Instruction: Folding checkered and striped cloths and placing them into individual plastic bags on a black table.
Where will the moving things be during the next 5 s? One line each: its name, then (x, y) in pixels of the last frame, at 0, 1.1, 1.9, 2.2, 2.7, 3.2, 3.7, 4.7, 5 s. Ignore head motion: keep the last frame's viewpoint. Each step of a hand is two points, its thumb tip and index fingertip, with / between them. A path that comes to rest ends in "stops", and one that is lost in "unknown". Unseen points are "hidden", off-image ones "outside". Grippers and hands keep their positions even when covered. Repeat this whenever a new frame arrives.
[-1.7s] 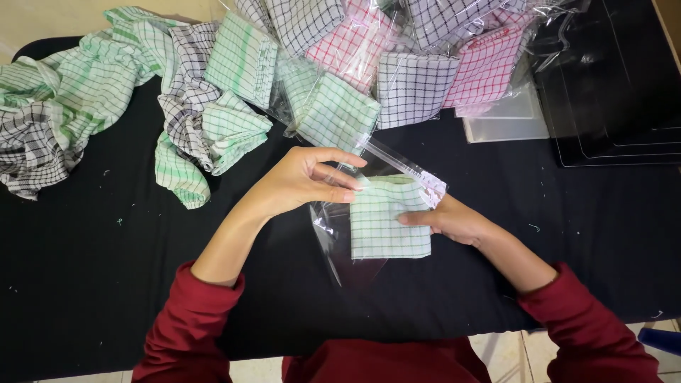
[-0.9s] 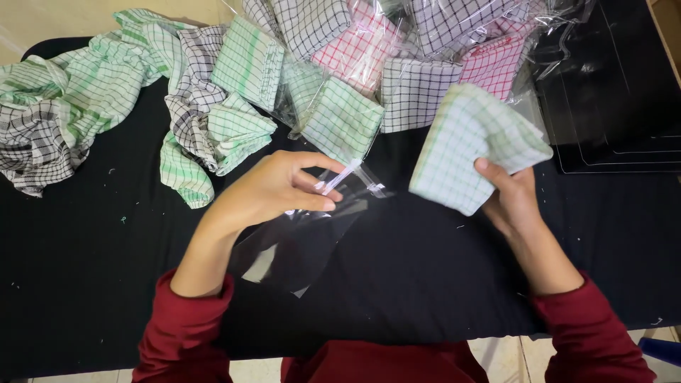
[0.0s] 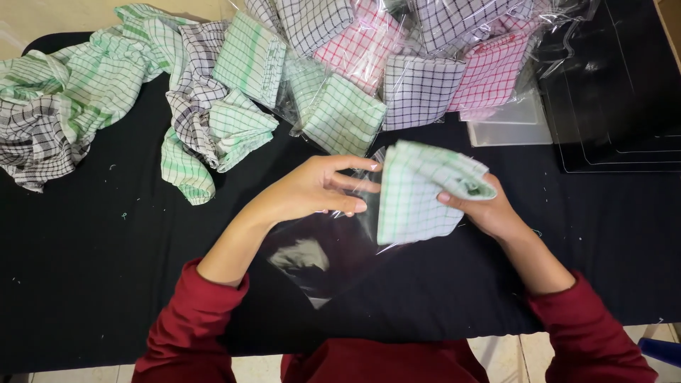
folded green checkered cloth: (426, 194) (404, 225) (411, 178) (408, 177) (403, 174) (398, 178) (390, 189) (405, 170) (397, 162)
clear plastic bag: (330, 243) (346, 246) (332, 174) (347, 160) (348, 159) (363, 167) (374, 187) (412, 167) (404, 159)
left hand: (365, 212)/(382, 170) (380, 225)/(396, 176) (392, 197)/(382, 152) (403, 207)/(403, 171) (390, 189)/(390, 165) (412, 215)/(408, 180) (442, 237)/(429, 209) (411, 166)/(417, 141) (408, 162)/(414, 142)
right hand: (436, 195)/(441, 169) (403, 224)/(400, 203) (413, 197)/(423, 167) (406, 194)/(418, 169) (421, 182)/(418, 177) (420, 189)/(413, 179) (418, 195)/(409, 181) (427, 172)/(440, 172) (434, 175)/(410, 149)

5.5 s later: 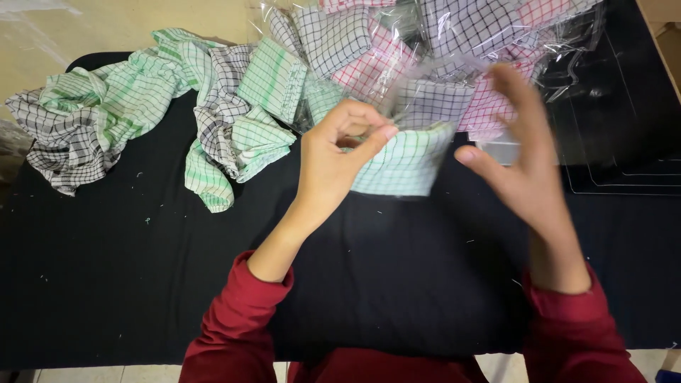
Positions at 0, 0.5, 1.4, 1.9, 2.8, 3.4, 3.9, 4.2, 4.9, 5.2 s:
folded green checkered cloth: (402, 162) (418, 162) (406, 162) (408, 174) (403, 230) (391, 228) (394, 240) (397, 232) (362, 164) (354, 134)
clear plastic bag: (415, 133) (429, 131) (415, 144) (416, 151) (404, 213) (395, 213) (405, 222) (410, 213) (362, 142) (358, 110)
left hand: (393, 131)/(382, 129) (402, 140)/(391, 109) (394, 126)/(395, 116) (389, 133)/(403, 117) (398, 237)/(399, 192) (378, 206)/(360, 168) (390, 218)/(393, 190) (351, 183)/(363, 169) (316, 175)/(304, 153) (325, 178)/(304, 153)
right hand: (458, 151)/(494, 73) (463, 109)/(459, 103) (443, 129)/(438, 109) (438, 141)/(440, 103) (405, 241)/(409, 198) (405, 245)/(409, 199) (428, 224)/(429, 193) (430, 215)/(427, 197) (383, 143)/(385, 131) (375, 111)/(375, 99)

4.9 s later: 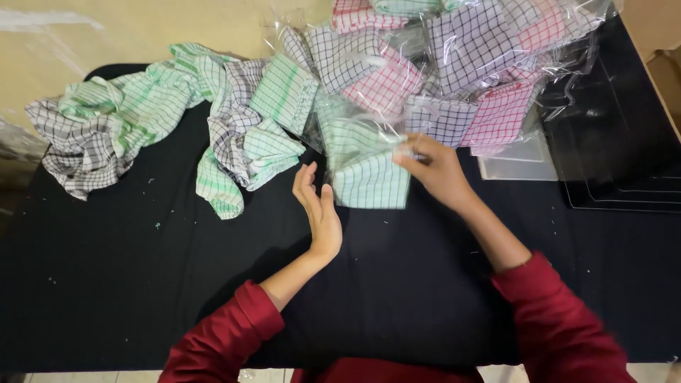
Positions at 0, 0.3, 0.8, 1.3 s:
folded green checkered cloth: (371, 178) (364, 148) (387, 1) (389, 6)
clear plastic bag: (371, 156) (368, 126) (389, 1) (389, 7)
left hand: (327, 187)/(315, 166) (335, 190)/(315, 165) (338, 193)/(323, 167) (348, 197)/(341, 171)
right hand: (392, 157)/(393, 146) (384, 127)/(385, 115) outside/(446, 2) (385, 220)/(381, 191)

